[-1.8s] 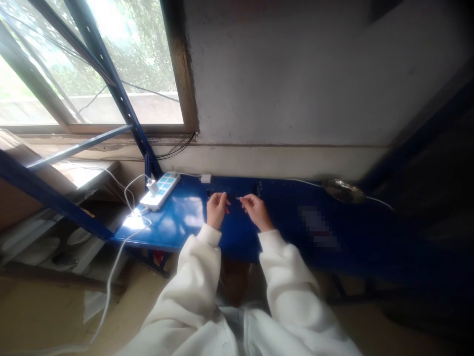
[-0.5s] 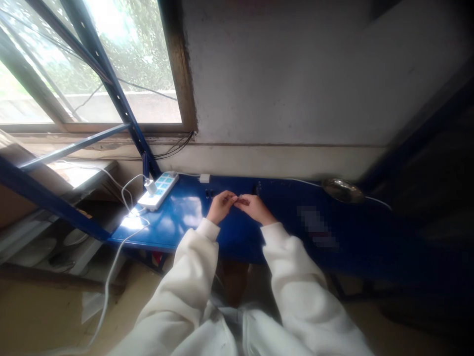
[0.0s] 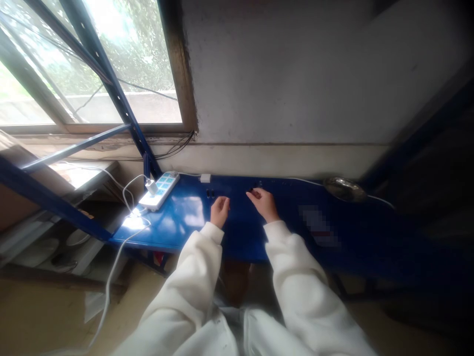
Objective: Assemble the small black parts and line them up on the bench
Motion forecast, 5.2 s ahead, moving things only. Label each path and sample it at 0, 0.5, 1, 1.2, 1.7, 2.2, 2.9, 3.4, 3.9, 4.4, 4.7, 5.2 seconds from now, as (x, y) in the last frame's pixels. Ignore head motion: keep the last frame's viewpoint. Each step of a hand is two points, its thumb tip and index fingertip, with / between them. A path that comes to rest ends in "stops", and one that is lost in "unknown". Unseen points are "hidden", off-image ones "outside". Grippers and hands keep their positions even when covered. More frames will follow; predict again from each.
small clear tube part: (253, 192) (258, 196) stops
small black part: (213, 194) (213, 194) (213, 194) (213, 194) (213, 194) (213, 194) (222, 193) (229, 192) (236, 199) stops
small clear tube part: (213, 192) (213, 192) (213, 192) (213, 192) (213, 192) hidden hidden (236, 193) (242, 201) stops
left hand: (229, 198)/(229, 201) (231, 204)/(231, 209) (230, 204)/(230, 209) (230, 204)/(230, 209) (229, 204)/(230, 209) (221, 203)/(214, 193) (215, 196)/(212, 187) (226, 189)/(227, 192) (235, 192)/(236, 198) (231, 190)/(229, 205) (234, 192)/(234, 194) (234, 192)/(233, 199)
right hand: (247, 193)/(248, 195) (254, 198)/(255, 200) (258, 200)/(257, 199) (260, 199)/(259, 199) (258, 198)/(259, 199) (258, 201)/(261, 198) (241, 202)/(240, 204) (242, 192)/(242, 197) (247, 189)/(246, 206) stops

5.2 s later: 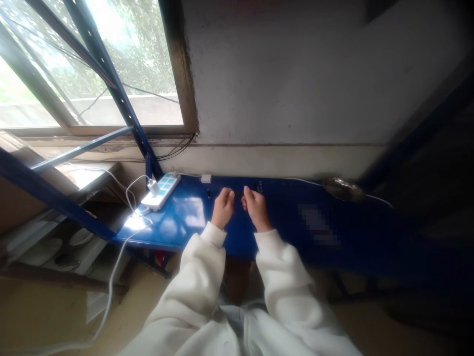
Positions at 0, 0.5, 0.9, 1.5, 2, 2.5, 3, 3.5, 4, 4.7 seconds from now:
small black part: (234, 196) (231, 195) (237, 194) (236, 193) (229, 190) (231, 183) (255, 199) (254, 201) (253, 200) hidden
small clear tube part: (241, 198) (239, 197) (244, 196) (243, 194) (236, 194) (253, 181) (264, 200) (261, 200) (261, 201) hidden
small black part: (208, 196) (208, 196) (208, 196) (208, 196) (208, 196) (208, 196) (208, 196) (208, 196) (208, 196) (218, 192)
small clear tube part: (208, 193) (208, 193) (208, 193) (208, 193) (208, 193) (208, 193) (208, 193) (208, 193) (208, 193) (221, 191)
left hand: (235, 192)/(234, 198) (231, 187)/(229, 202) (236, 192)/(236, 190) (234, 192)/(235, 190) (229, 188)/(228, 187) (234, 182)/(230, 182) (258, 199)/(254, 199) (255, 201)/(252, 200) (252, 202)/(249, 201) (208, 195)/(210, 188)
right hand: (245, 186)/(245, 204) (245, 186)/(244, 205) (249, 186)/(248, 204) (248, 187)/(247, 204) (236, 196)/(239, 197) (251, 185)/(254, 186) (263, 202)/(264, 203) (260, 201)/(260, 202) (260, 205)/(262, 202) (244, 197)/(243, 200)

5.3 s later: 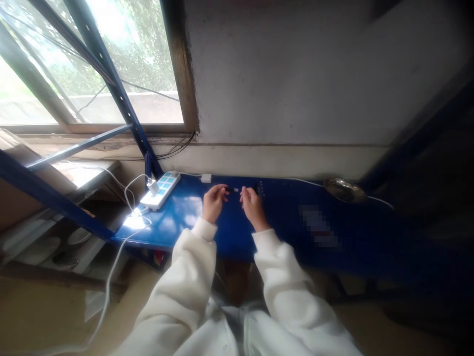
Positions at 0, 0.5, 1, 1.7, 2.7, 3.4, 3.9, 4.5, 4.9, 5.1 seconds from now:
small black part: (229, 189) (230, 192) (223, 189) (231, 192) (254, 205) (254, 203) (253, 202) (235, 196) (233, 193) (232, 194)
small clear tube part: (236, 190) (238, 192) (242, 185) (240, 191) (262, 204) (263, 206) (262, 206) (257, 202) (241, 196) (238, 197)
left hand: (225, 188)/(226, 187) (228, 192)/(230, 190) (221, 189)/(221, 188) (236, 196)/(234, 192) (255, 205)/(253, 205) (252, 206)/(254, 199) (251, 206)/(254, 203) (236, 196)/(234, 195) (229, 195)/(226, 194) (228, 195)/(225, 195)
right hand: (244, 188)/(240, 197) (240, 187)/(240, 202) (252, 184)/(248, 196) (235, 198)/(237, 201) (262, 206)/(262, 207) (265, 209)/(266, 208) (261, 209)/(263, 208) (256, 204)/(255, 206) (241, 201)/(240, 202) (238, 201)/(238, 204)

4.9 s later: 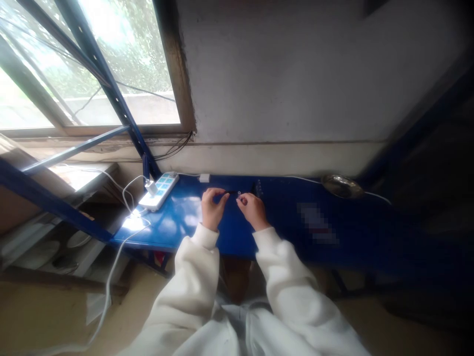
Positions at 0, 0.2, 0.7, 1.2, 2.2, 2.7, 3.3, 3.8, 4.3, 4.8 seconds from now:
small black part: (230, 192) (229, 193) (231, 192) (234, 193) (241, 196) (236, 196) (210, 195) (207, 195) stops
small clear tube part: (239, 195) (236, 196) (236, 199) (238, 198) (244, 198) (240, 198) (213, 195) (207, 193) stops
left hand: (226, 194)/(224, 193) (225, 195)/(223, 194) (229, 196)/(229, 190) (233, 193)/(238, 185) (242, 195)/(245, 193) (242, 199)/(239, 192) (213, 194)/(211, 196) (208, 197)/(207, 197) (207, 197)/(203, 196) (246, 208)/(247, 198)
right hand: (239, 199)/(239, 201) (236, 200)/(236, 203) (238, 201)/(237, 205) (240, 200)/(240, 204) (244, 201)/(244, 202) (241, 202)/(242, 206) (245, 205)/(243, 200) (248, 202)/(245, 198) (252, 201)/(249, 199) (269, 200)/(266, 199)

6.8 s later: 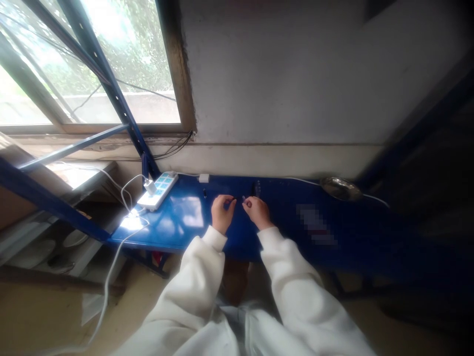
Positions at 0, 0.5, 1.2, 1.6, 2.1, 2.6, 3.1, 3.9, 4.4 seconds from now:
small black part: (234, 200) (233, 197) (237, 198) (222, 186) hidden hidden hidden (209, 194) (209, 194)
small clear tube part: (244, 199) (241, 201) (240, 199) (225, 189) hidden hidden hidden (209, 192) (209, 192)
left hand: (234, 201)/(233, 200) (233, 199)/(234, 195) (238, 199)/(239, 198) (220, 186)/(223, 185) (210, 188)/(210, 190) (209, 188)/(210, 190) (209, 189)/(210, 190) (234, 193)/(237, 186) (251, 203)/(255, 194)
right hand: (245, 204)/(245, 206) (243, 203)/(243, 207) (242, 201)/(242, 205) (244, 200)/(243, 198) (247, 203)/(245, 202) (248, 203)/(245, 203) (248, 203)/(245, 203) (257, 200)/(255, 200) (264, 201)/(262, 200)

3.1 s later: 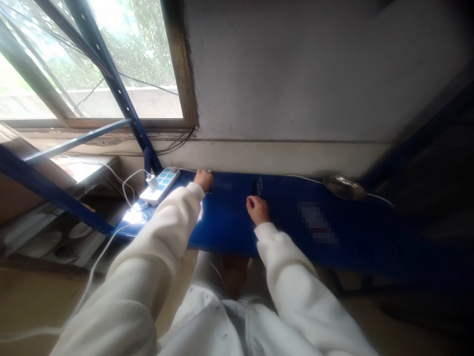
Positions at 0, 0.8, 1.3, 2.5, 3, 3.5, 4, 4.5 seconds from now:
small black part: (254, 192) (254, 192) (254, 192) (239, 191) (238, 190) (239, 194) (221, 182) (215, 187)
small clear tube part: (260, 191) (260, 191) (260, 191) (252, 191) (244, 192) (242, 194) (224, 185) (216, 190)
left hand: (210, 185)/(211, 186) (235, 190)/(238, 182) (252, 200)/(257, 191) (238, 192)/(238, 189) (236, 190)/(235, 189) (240, 195)/(241, 193) (221, 182)/(223, 182) (216, 185)/(217, 185)
right hand: (249, 200)/(247, 200) (258, 197)/(256, 197) (265, 197)/(263, 197) (253, 196)/(252, 197) (244, 197)/(244, 199) (243, 197)/(243, 199) (248, 198)/(248, 195) (250, 200)/(247, 199)

